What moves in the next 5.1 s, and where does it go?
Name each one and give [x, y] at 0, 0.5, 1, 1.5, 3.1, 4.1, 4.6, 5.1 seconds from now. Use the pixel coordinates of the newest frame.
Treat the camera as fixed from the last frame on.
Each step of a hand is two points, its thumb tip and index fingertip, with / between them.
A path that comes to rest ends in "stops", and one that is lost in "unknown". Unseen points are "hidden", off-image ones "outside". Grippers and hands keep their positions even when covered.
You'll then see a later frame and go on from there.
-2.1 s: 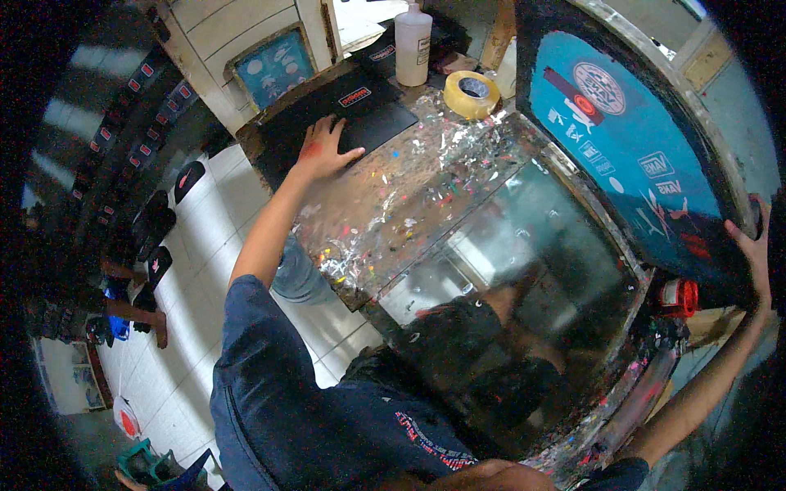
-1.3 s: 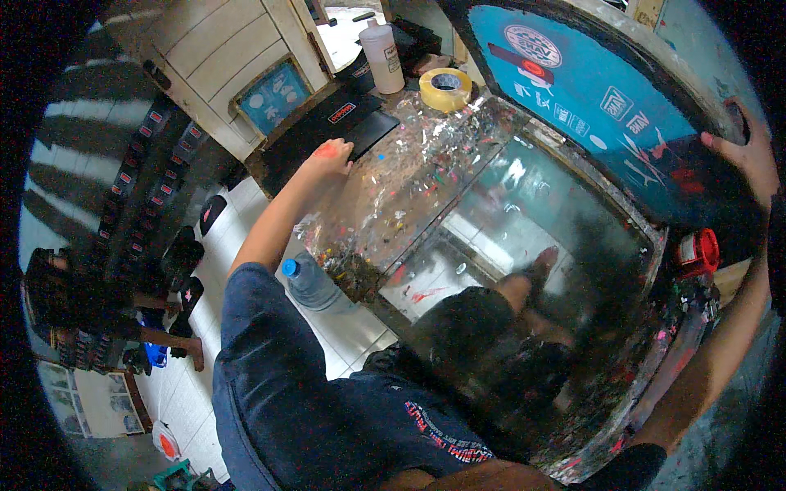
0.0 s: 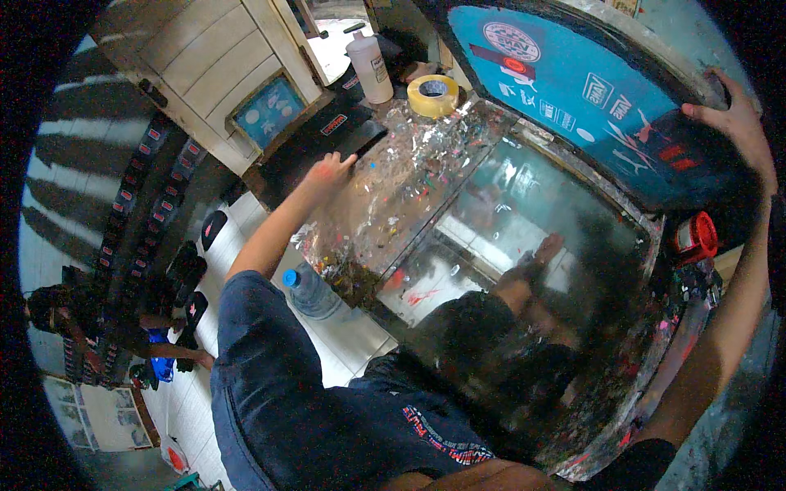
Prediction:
wooden screen-printing frame with blue mesh: [575, 98] [574, 94] [598, 97] [609, 111] hidden [615, 116] stops
stack of black logo sheets: [344, 153] [340, 159] [503, 280] [532, 310] [503, 335] [512, 332] stops
left hand: [340, 173]/[349, 154] [316, 130]/[317, 116] [471, 249]/[478, 227] [562, 273]/[568, 234] [507, 330]/[528, 321] [532, 301]/[571, 308] [540, 320]/[566, 325] [543, 319]/[570, 323]
right hand: [688, 106]/[710, 66] [686, 101]/[704, 63] [683, 101]/[705, 82] [681, 92]/[699, 79] unknown

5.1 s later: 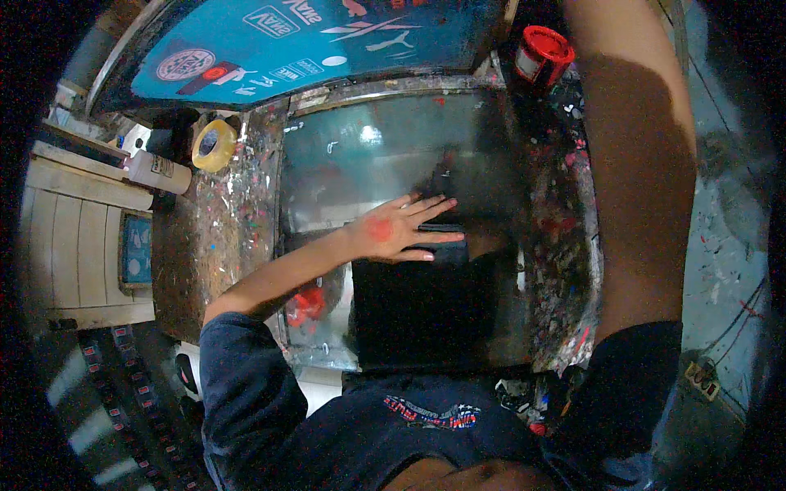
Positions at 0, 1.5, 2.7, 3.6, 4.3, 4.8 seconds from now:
wooden screen-printing frame with blue mesh: [295, 43] [288, 31] [281, 45] [281, 50] stops
clear plastic film with red logo prints: hidden [614, 160] [431, 196] stops
left hand: [433, 253]/[462, 238] [567, 235]/[568, 202] [412, 183]/[390, 177] [405, 180]/[382, 175] [393, 270]/[398, 200] unknown

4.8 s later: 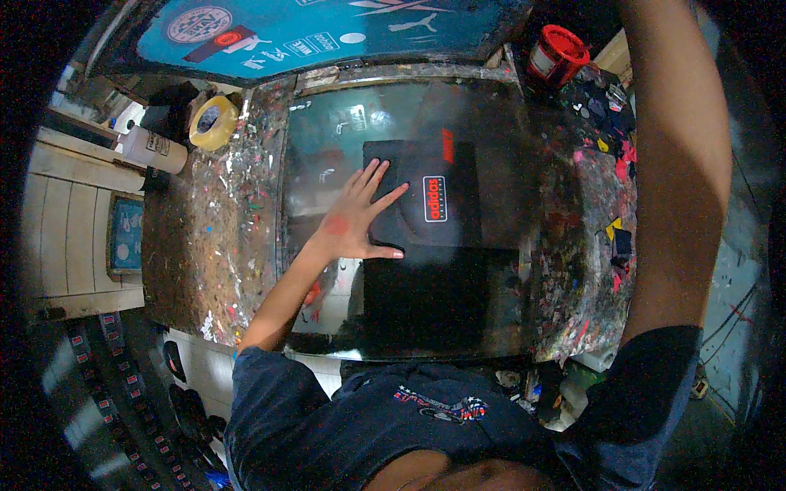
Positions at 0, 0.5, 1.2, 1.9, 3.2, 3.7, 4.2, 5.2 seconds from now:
wooden screen-printing frame with blue mesh: [313, 19] [314, 19] [320, 145] [360, 174] [338, 174] [294, 47] [290, 34] [315, 22]
black sheet with adidas logo: [425, 239] [425, 239] [413, 292] [413, 292] [413, 292] [422, 240] [210, 265] [161, 302]
black sheet with adidas logo: hidden hidden hidden hidden hidden hidden [395, 263] [422, 245]
clear plastic film with red logo prints: [444, 182] [445, 181] [513, 187] [597, 200] [597, 200] [597, 200] [597, 200] [445, 183]
small ink-stained squeegee: hidden hidden [459, 172] [442, 154] [448, 241] [463, 97] outside hidden

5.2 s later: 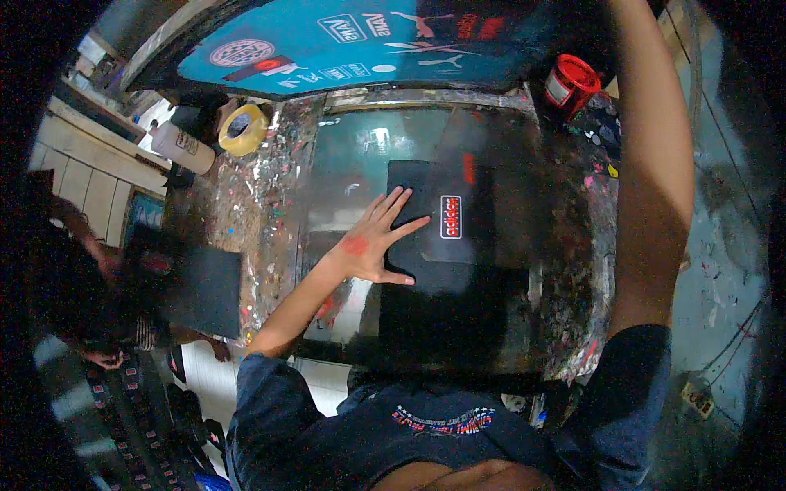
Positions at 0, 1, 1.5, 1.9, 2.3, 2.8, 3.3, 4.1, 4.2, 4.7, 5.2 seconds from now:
wooden screen-printing frame with blue mesh: [356, 43] [354, 41] [350, 39] [347, 25] [322, 37] [366, 190] [385, 192] [363, 165] [339, 130] [319, 53] [319, 53]
black sheet with adidas logo: [440, 258] [441, 253] [436, 256] [432, 258] [432, 258] [432, 258] [432, 258] [432, 258] [432, 258] [416, 240] [236, 248]
clear plastic film with red logo prints: [464, 199] [464, 197] [466, 197] [468, 197] [537, 182] [634, 220] [634, 220] [634, 220] [634, 220] hidden hidden
small ink-stained squeegee: hidden hidden hidden hidden outside [456, 251] [456, 156] [478, 200] [488, 124] outside outside
right hand: outside outside outside outside [448, 2]/outside [445, 260]/[455, 242] [445, 166]/[454, 147] [468, 241]/[474, 158] [468, 159]/[480, 61] [454, 15]/outside [454, 10]/outside

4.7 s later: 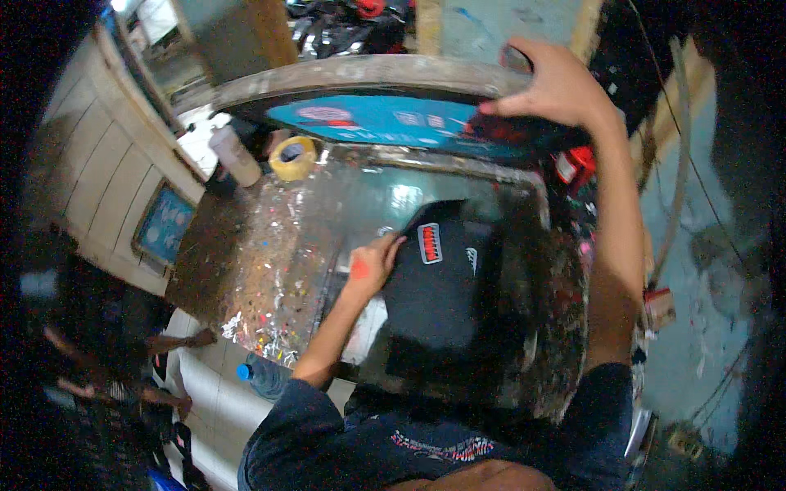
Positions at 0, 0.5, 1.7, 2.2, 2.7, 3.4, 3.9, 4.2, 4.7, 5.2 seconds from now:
wooden screen-printing frame with blue mesh: [393, 113] [388, 112] [421, 113] [422, 113] [422, 113] [421, 113] [420, 112] [425, 109] [405, 236] [405, 239]
black sheet with adidas logo: [430, 285] [267, 260] [267, 260] hidden hidden hidden hidden hidden hidden hidden
clear plastic film with red logo prints: hidden hidden [479, 247] [478, 246] [478, 247] [477, 247] [477, 248] [510, 253] [587, 250] [587, 250]
small ink-stained squeegee: [516, 59] [518, 50] hidden hidden hidden hidden hidden hidden [462, 294] [466, 227]
left hand: [398, 243]/[392, 236] [471, 250]/[465, 225] [426, 321]/[446, 265] stops
right hand: [492, 105]/[512, 53] [493, 101]/[510, 49] [481, 64]/[507, 36] [481, 65]/[504, 37] unknown

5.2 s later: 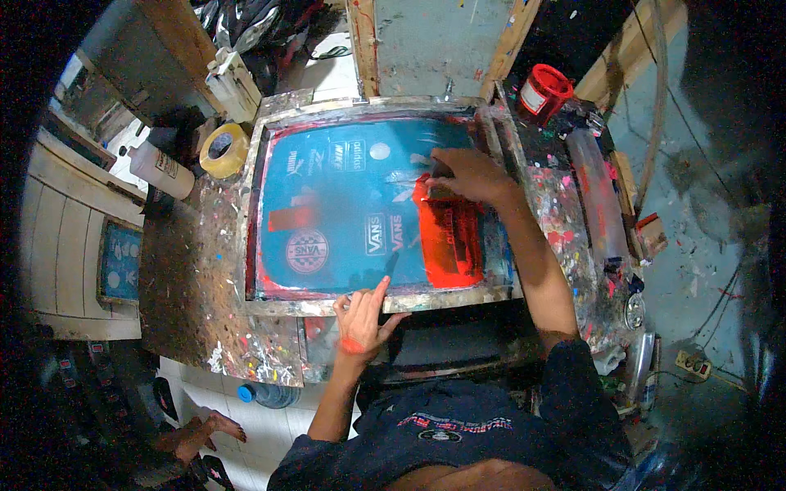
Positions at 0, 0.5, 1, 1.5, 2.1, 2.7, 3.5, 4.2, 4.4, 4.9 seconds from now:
wooden screen-printing frame with blue mesh: [375, 209] [376, 206] [377, 207] [371, 73] [346, 63] [352, 64] [373, 56] [374, 56] [373, 57] [380, 84]
black sheet with adidas logo: hidden hidden hidden [448, 273] [238, 284] [210, 296] hidden hidden hidden hidden
clear plastic film with red logo prints: [597, 196] [597, 196] [597, 196] [597, 196] [597, 196] [586, 192] [475, 204] [473, 204] [474, 207] hidden
small ink-stained squeegee: [440, 179] [443, 187] [460, 275] hidden hidden hidden hidden hidden hidden hidden
left hand: [405, 314]/[384, 274] [404, 317]/[372, 278] [387, 312]/[351, 273] [411, 206]/[389, 176] [203, 245]/[165, 242] [600, 295]/[611, 273] [418, 292]/[427, 227] [417, 291]/[427, 227] [417, 291]/[427, 228] [478, 253]/[455, 186]
right hand: [430, 182]/[435, 157] [440, 197]/[443, 175] [440, 310]/[450, 273] [466, 70]/outside [471, 14]/outside [464, 16]/outside outside outside outside [447, 126]/[460, 53]

